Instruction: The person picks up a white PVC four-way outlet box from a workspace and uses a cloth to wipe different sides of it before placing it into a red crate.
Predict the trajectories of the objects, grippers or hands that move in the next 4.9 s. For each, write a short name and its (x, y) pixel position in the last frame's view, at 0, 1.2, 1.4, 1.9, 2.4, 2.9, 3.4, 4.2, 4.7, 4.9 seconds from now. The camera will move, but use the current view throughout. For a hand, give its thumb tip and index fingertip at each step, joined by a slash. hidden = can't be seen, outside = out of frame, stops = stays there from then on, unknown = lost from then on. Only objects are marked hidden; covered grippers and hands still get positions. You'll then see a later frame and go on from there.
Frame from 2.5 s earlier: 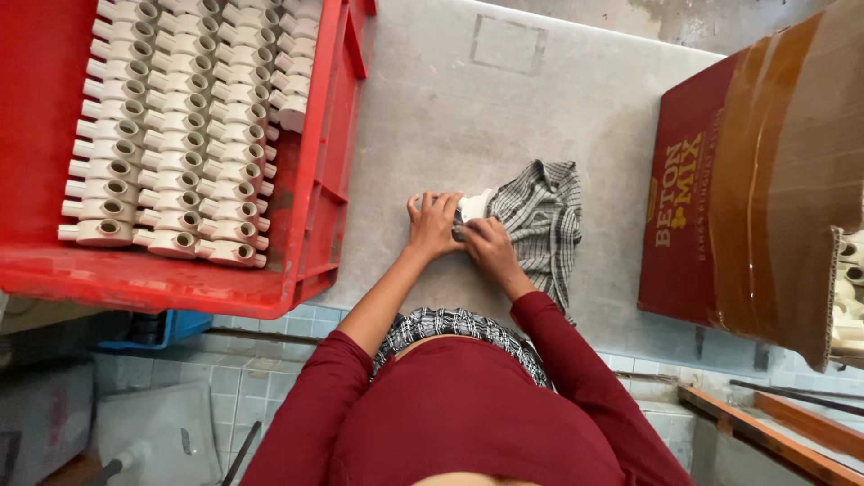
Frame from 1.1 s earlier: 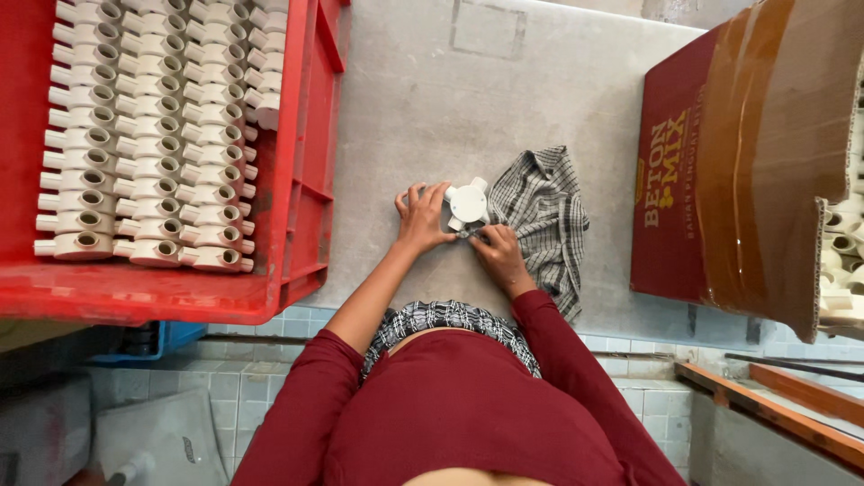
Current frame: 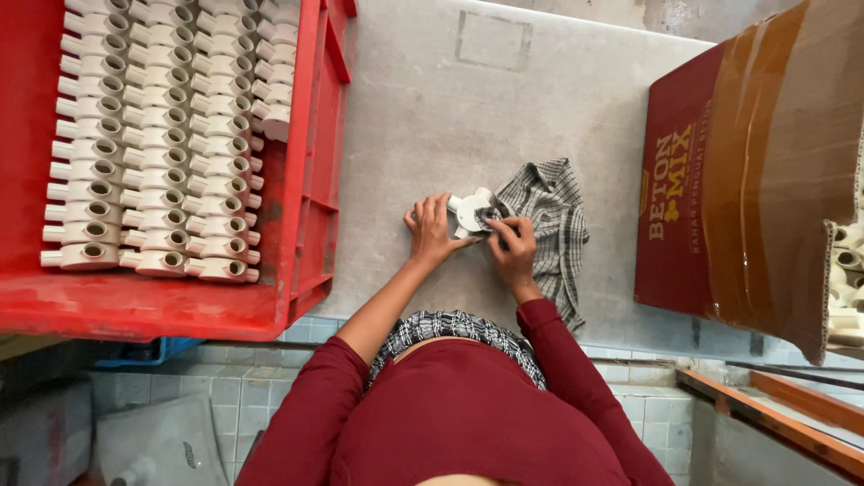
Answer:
grey checked cloth: (549, 227) (549, 217) (551, 220) (557, 239) (562, 244) (567, 251) (572, 255) (550, 228) (563, 220) (565, 222)
right hand: (497, 230)/(488, 220) (471, 202)/(471, 197) (484, 219)/(478, 201) (496, 245)/(499, 234) (501, 246)/(501, 239) (513, 259)/(514, 252) (521, 255)/(520, 253) (462, 259)/(464, 234) (495, 226)/(501, 206) (498, 248)/(502, 234)

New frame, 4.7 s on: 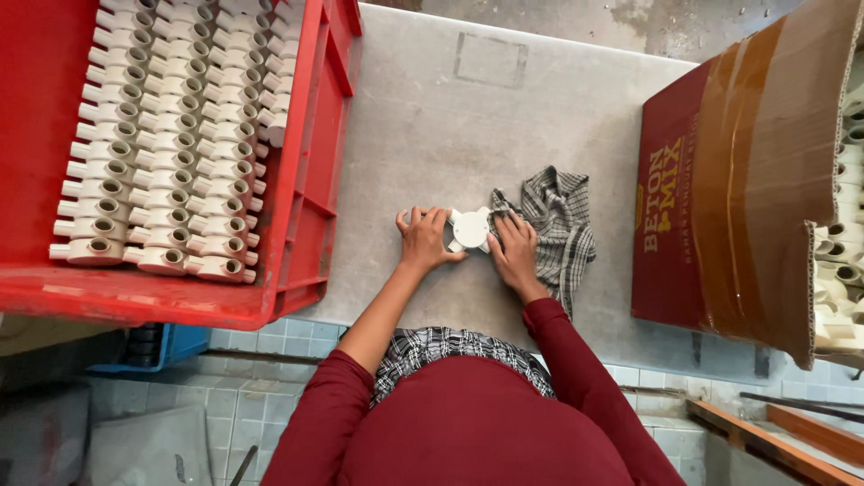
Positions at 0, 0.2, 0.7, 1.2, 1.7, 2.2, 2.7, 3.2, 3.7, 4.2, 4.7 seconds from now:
white PVC four-way outlet box: (470, 228) (472, 230) (471, 221) (471, 227) (464, 224) (471, 231) (473, 228) (472, 230) (459, 233) (487, 226) (487, 225)
grey checked cloth: (555, 229) (557, 232) (537, 241) (556, 241) (543, 239) (556, 241) (540, 255) (553, 252) (540, 243) (586, 285) (587, 286)
left hand: (460, 256)/(449, 215) (463, 254)/(451, 215) (448, 245)/(451, 219) (458, 254)/(450, 215) (461, 255)/(451, 215) (464, 255)/(451, 215) (447, 242)/(451, 214) (457, 259)/(451, 216) (458, 262)/(449, 218) (491, 260)/(489, 197) (491, 254)/(479, 200)
right hand: (488, 235)/(494, 216) (491, 256)/(495, 243) (446, 261)/(450, 245) (489, 271)/(487, 260) (462, 242)/(461, 215) (495, 252)/(493, 240) (461, 276)/(457, 262) (501, 268)/(503, 265) (466, 232)/(475, 205) (526, 278)/(530, 253) (536, 251)/(538, 250)

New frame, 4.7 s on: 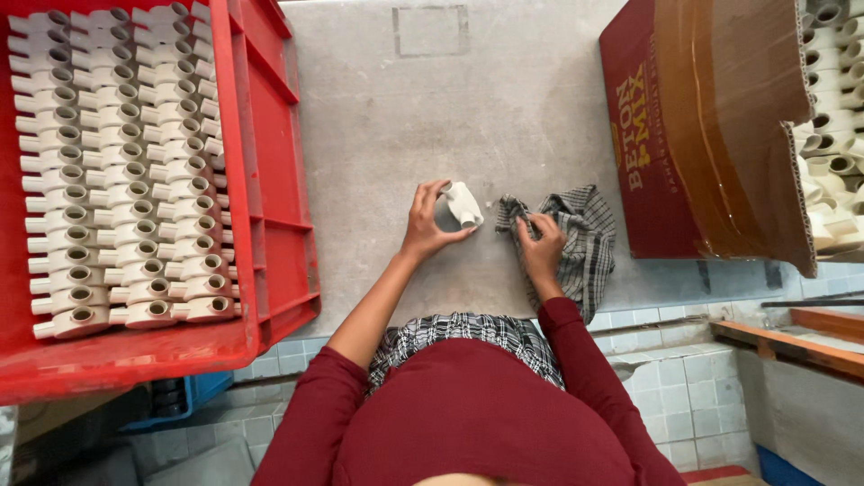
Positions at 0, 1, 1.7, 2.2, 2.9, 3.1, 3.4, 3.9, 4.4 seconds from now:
white PVC four-way outlet box: (462, 204) (452, 212) (442, 213) (454, 200) (455, 205) stops
grey checked cloth: (578, 240) (519, 232) (524, 228) (522, 231) (537, 233) (544, 250) (544, 222) (554, 231) (551, 238)
left hand: (473, 232)/(448, 180) (445, 250)/(426, 206) (447, 237)/(428, 197) (449, 242)/(428, 199) (449, 238)/(429, 196) (448, 239)/(432, 195) (451, 239)/(432, 196) (451, 239)/(433, 198) (442, 206)/(435, 190)
right hand: (519, 217)/(521, 216) (441, 259)/(431, 233) (435, 232)/(439, 196) (435, 245)/(430, 210) (471, 216)/(475, 198) (492, 207)/(500, 211) (458, 199)/(452, 189) (491, 220)/(483, 209) (447, 245)/(453, 243)

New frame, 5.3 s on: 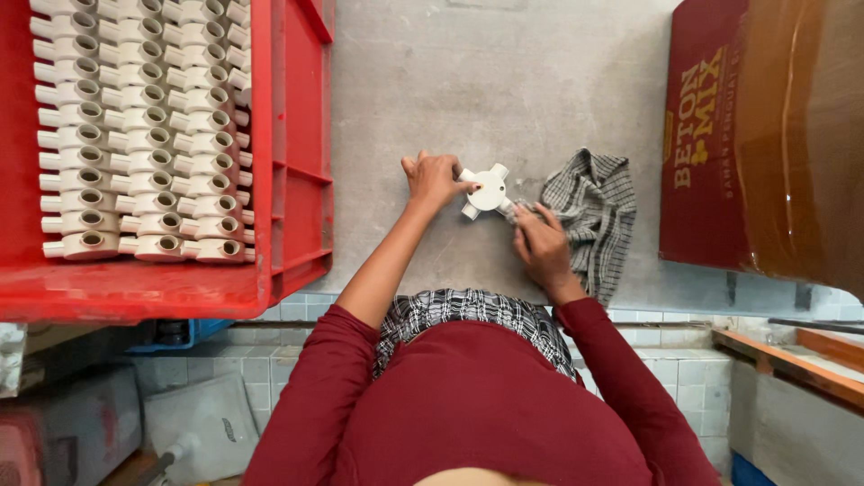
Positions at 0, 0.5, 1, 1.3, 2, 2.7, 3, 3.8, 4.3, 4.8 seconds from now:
grey checked cloth: (589, 219) (565, 219) (570, 224) (571, 221) (571, 219) (572, 215) (572, 209) (569, 210) (581, 209) (589, 210)
left hand: (476, 187)/(460, 179) (472, 190)/(454, 185) (473, 191)/(451, 187) (471, 187)/(445, 182) (472, 187)/(441, 180) (471, 194)/(457, 156) (478, 221)/(473, 158) (481, 219)/(470, 153) (479, 221)/(474, 154) (475, 227)/(487, 159)
right hand: (516, 227)/(514, 221) (478, 245)/(469, 235) (486, 238)/(476, 231) (487, 236)/(480, 217) (492, 223)/(484, 214) (488, 193)/(492, 169) (481, 208)/(482, 182) (482, 217)/(481, 194) (491, 172)/(486, 164) (515, 161)/(511, 160)

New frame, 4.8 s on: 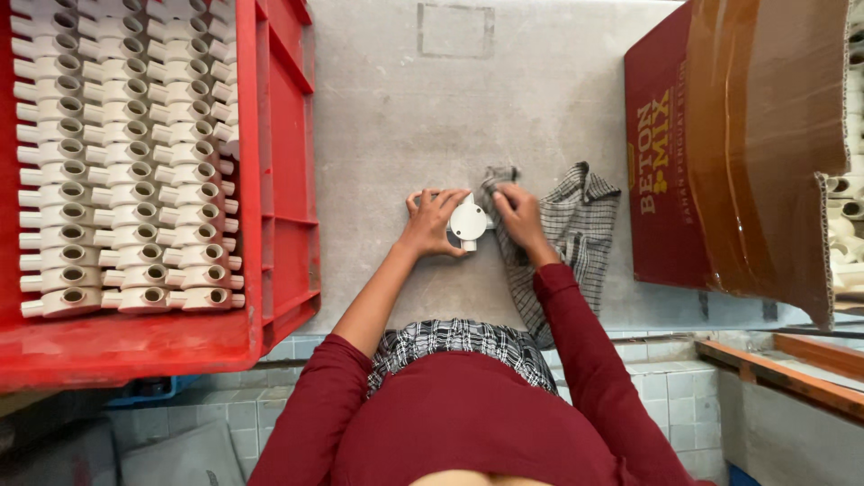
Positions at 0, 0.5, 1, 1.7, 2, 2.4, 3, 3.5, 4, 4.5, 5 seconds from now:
white PVC four-way outlet box: (468, 221) (470, 225) (468, 223) (454, 235) (458, 240) (449, 231) (465, 232) (459, 231) (464, 225) (442, 203) (110, 115)
left hand: (461, 257)/(468, 192) (464, 259)/(466, 196) (469, 257)/(463, 197) (457, 275)/(439, 222) (460, 276)/(434, 231) (444, 255)/(445, 224) (467, 255)/(459, 208) (471, 257)/(459, 211) (471, 248)/(435, 203) (455, 225)/(420, 198) (67, 219)/outside
right hand: (495, 192)/(490, 192) (502, 219)/(500, 208) (474, 233)/(484, 211) (463, 258)/(455, 247) (525, 226)/(525, 213) (454, 253)/(452, 246) (479, 250)/(483, 238) (461, 254)/(464, 226) (529, 220)/(536, 204) (454, 211)/(471, 185) (202, 113)/(201, 27)

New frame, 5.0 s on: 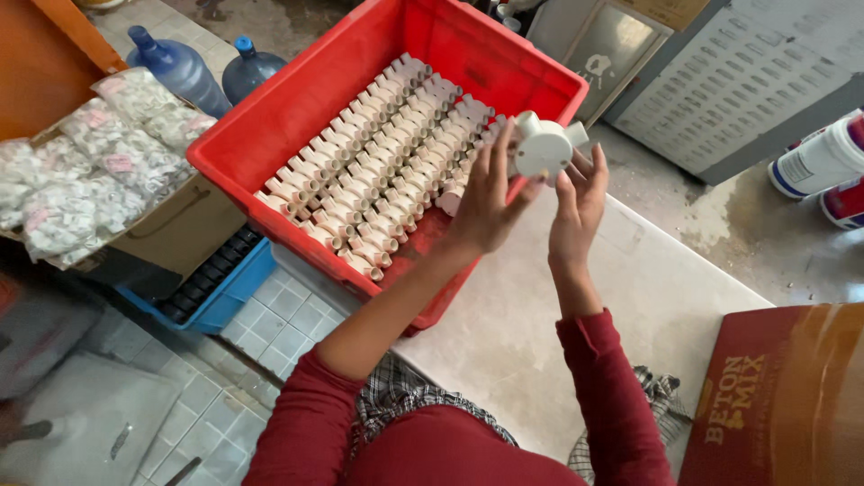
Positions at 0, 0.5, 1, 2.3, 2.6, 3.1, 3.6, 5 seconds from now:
white PVC four-way outlet box: (544, 150) (452, 197) (449, 207) (455, 204) (468, 179) hidden hidden hidden
left hand: (542, 177)/(510, 115) (437, 123)/(444, 148) (443, 125)/(451, 158) (453, 144)/(442, 183) (486, 151)/(482, 188) (560, 148)/(575, 155) outside outside
right hand: (563, 174)/(598, 145) (480, 185)/(482, 188) (479, 195)/(482, 207) (474, 177)/(471, 190) (460, 167)/(467, 176) (580, 209)/(589, 194) outside outside

